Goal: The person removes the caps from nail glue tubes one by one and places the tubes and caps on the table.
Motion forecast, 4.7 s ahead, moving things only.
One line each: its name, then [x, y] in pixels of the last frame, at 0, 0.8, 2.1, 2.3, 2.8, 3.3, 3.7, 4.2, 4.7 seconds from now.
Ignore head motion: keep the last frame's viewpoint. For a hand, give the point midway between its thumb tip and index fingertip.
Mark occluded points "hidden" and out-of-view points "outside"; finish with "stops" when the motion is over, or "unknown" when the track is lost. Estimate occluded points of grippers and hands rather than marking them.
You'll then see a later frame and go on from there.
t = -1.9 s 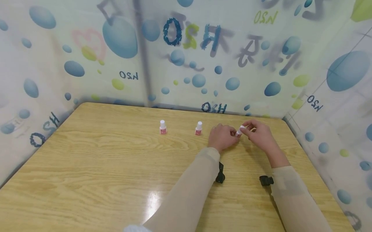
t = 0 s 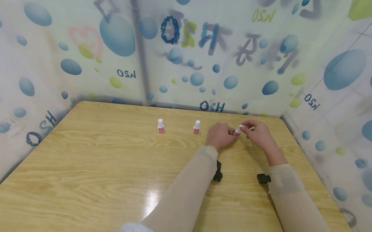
white nail glue cap with brush: [241, 127] [242, 124] [249, 122] [249, 119] [249, 121] [247, 123] [248, 127] [247, 135] [247, 139]
right hand: [238, 126] [240, 122] [249, 117] [249, 118] [248, 122] [246, 124] [245, 127] [243, 138] [242, 141]

